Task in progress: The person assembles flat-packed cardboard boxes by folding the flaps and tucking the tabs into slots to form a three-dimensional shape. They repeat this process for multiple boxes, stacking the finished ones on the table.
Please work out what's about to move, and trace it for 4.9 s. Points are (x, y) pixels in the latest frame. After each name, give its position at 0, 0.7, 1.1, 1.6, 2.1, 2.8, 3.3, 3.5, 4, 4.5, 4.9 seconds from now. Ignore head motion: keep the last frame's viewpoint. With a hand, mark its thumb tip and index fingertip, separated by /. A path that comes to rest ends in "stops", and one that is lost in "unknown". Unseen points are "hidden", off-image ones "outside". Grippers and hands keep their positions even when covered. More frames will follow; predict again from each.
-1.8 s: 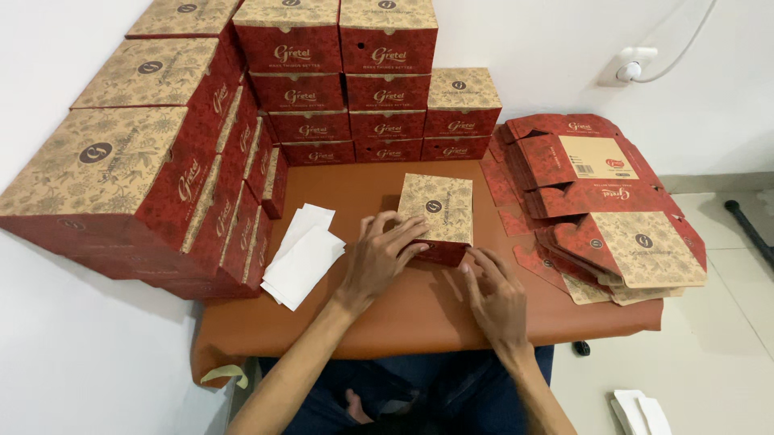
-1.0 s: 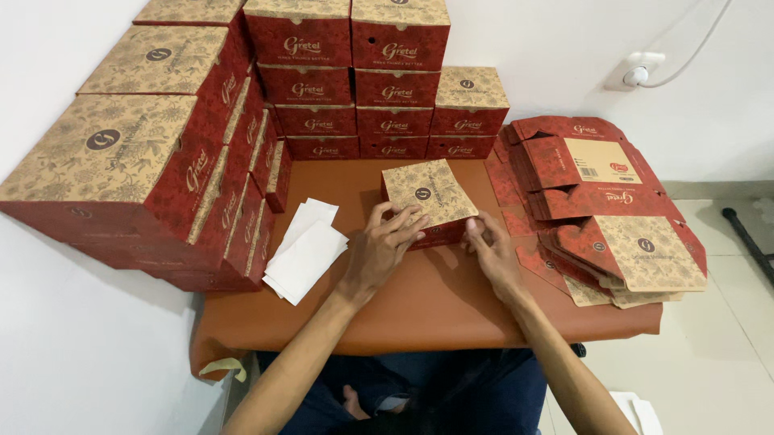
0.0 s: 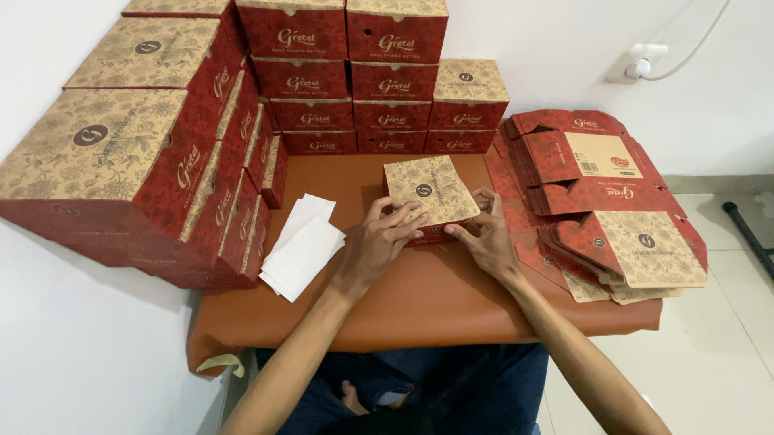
red and tan cardboard box: (431, 198) (434, 202) (434, 202) (433, 202) (419, 207) (420, 207) (431, 210) (431, 210) (430, 211) (430, 216) (435, 217)
left hand: (422, 231)/(431, 218) (421, 234)/(431, 218) (421, 234)/(431, 220) (418, 235)/(430, 221) (392, 240)/(404, 220) (404, 238)/(410, 218) (407, 239)/(376, 193) (406, 227)/(378, 192) (391, 216)/(375, 191) (393, 233)/(377, 198) (402, 234)/(398, 216)
right hand: (444, 226)/(468, 234) (441, 231)/(455, 222) (438, 237)/(451, 219) (442, 234)/(458, 216) (486, 226)/(485, 190) (457, 241)/(448, 224) (438, 252)/(439, 236) (429, 258)/(435, 236) (428, 260)/(435, 240) (438, 256)/(443, 234) (440, 252)/(444, 236)

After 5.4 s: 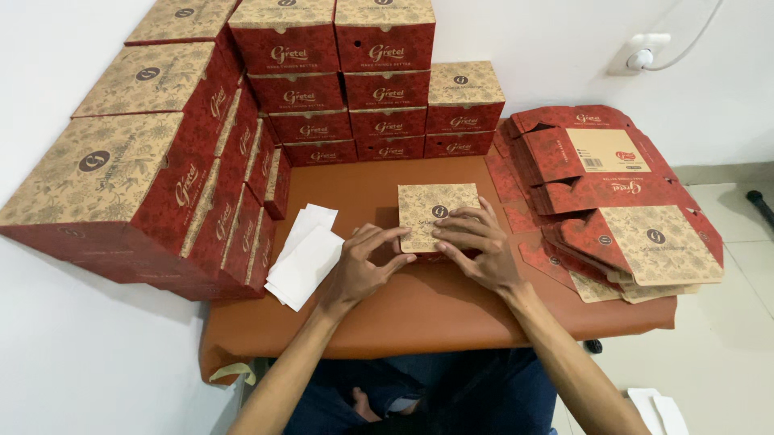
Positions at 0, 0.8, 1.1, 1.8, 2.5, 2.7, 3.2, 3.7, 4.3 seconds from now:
left hand: (413, 257)/(410, 232) (423, 265)/(426, 244) (420, 264)/(426, 249) (419, 256)/(417, 243) (414, 261)/(414, 248) (413, 259)/(415, 246) (413, 252)/(418, 227) (415, 254)/(423, 221) (422, 261)/(414, 226)
right hand: (437, 243)/(434, 235) (441, 228)/(437, 224) (438, 230)/(436, 225) (436, 232)/(434, 227) (426, 230)/(420, 226) (424, 236)/(418, 227) (437, 244)/(431, 230) (450, 234)/(440, 216) (449, 236)/(442, 215)

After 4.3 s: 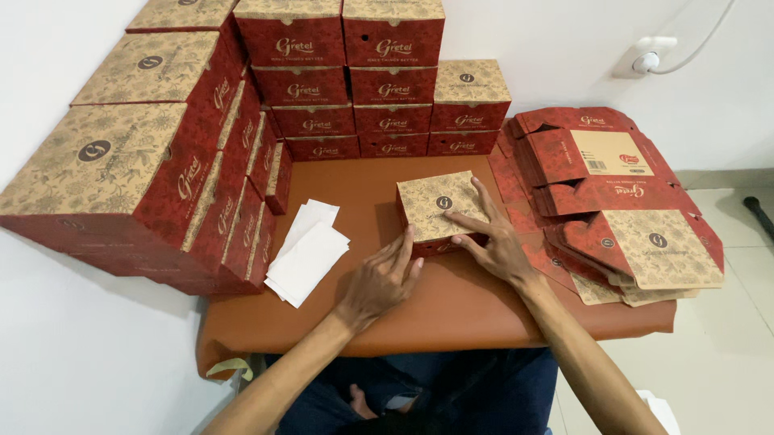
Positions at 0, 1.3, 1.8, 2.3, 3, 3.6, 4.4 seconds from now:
red and tan cardboard box: (441, 211) (407, 208) (402, 206) (406, 208) (405, 207) (405, 209) (411, 210)
left hand: (424, 260)/(417, 224) (417, 242)/(424, 229) (404, 232)/(409, 216) (408, 234)/(416, 219) (408, 234)/(415, 218) (409, 236)/(415, 219) (399, 234)/(393, 208)
right hand: (452, 235)/(445, 214) (433, 246)/(430, 221) (431, 248)/(438, 222) (432, 241)/(438, 229) (434, 238)/(434, 233) (439, 238)/(440, 224) (453, 216)/(454, 185)

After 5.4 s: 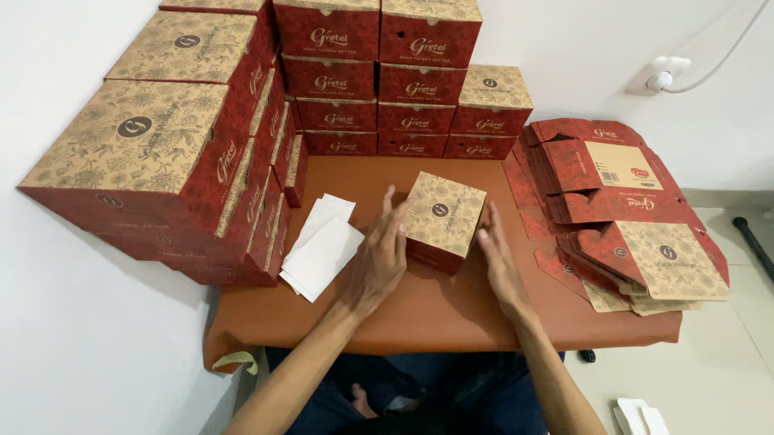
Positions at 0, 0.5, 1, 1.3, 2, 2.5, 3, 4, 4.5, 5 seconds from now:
red and tan cardboard box: (440, 220) (452, 221) (453, 228) (463, 234) (551, 64) (513, 66) (516, 72) stops
left hand: (399, 231)/(416, 203) (447, 265)/(424, 212) (436, 245)/(432, 214) (444, 261)/(444, 221) (522, 101)/(524, 58) (486, 80)/(496, 65) (466, 159)/(470, 134) (581, 216)/(563, 206) (573, 206)/(567, 206) (591, 207)/(574, 204)
right hand: (483, 230)/(492, 201) (486, 231)/(482, 230) (487, 241)/(489, 213) (489, 263)/(493, 228) (591, 81)/(587, 63) (548, 77)/(545, 60) (671, 170)/(688, 154) (681, 229)/(707, 213) (650, 299)/(634, 264) (674, 288)/(650, 270)

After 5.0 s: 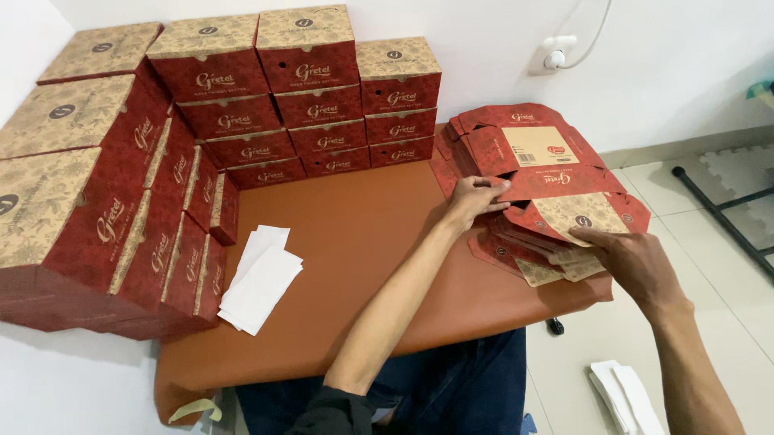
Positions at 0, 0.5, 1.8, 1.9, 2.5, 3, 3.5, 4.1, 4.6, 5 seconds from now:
flat red and tan cardboard box blank: (550, 181) (556, 169) (616, 160) (634, 163) (474, 226) (392, 270) (360, 268) (391, 248) (406, 266) (378, 264)
left hand: (509, 183)/(496, 183) (506, 174)/(506, 170) (591, 161)/(594, 150) (596, 164)/(606, 148) (405, 235)/(408, 209) (351, 298)/(313, 258) (341, 292)/(307, 258) (277, 302)/(276, 261) (294, 299)/(293, 262) (341, 307)/(329, 272)
right hand: (597, 242)/(573, 230) (618, 226)/(606, 209) (647, 182)/(644, 195) (680, 187)/(675, 191) (543, 241)/(555, 214) (455, 276)/(472, 249) (386, 366)/(392, 302) (450, 320)/(450, 306) (476, 336)/(475, 310) (438, 330)/(434, 322)

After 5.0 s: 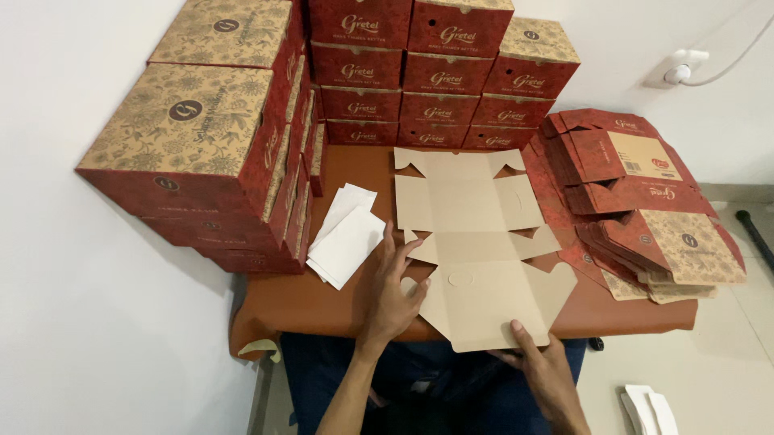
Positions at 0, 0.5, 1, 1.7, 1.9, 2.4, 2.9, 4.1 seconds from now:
left hand: (427, 281)/(424, 244) (425, 270)/(426, 241) (427, 306)/(394, 278) (460, 309)/(451, 272) (435, 301)/(430, 276) (479, 328)/(463, 313) (470, 315)/(459, 312) (457, 271)/(455, 252)
right hand: (516, 323)/(505, 314) (521, 320)/(559, 300) (504, 315)/(502, 284) (498, 354)/(499, 291) (502, 345)/(523, 294) (505, 333)/(520, 303) (502, 322)/(517, 299) (480, 265)/(479, 258)

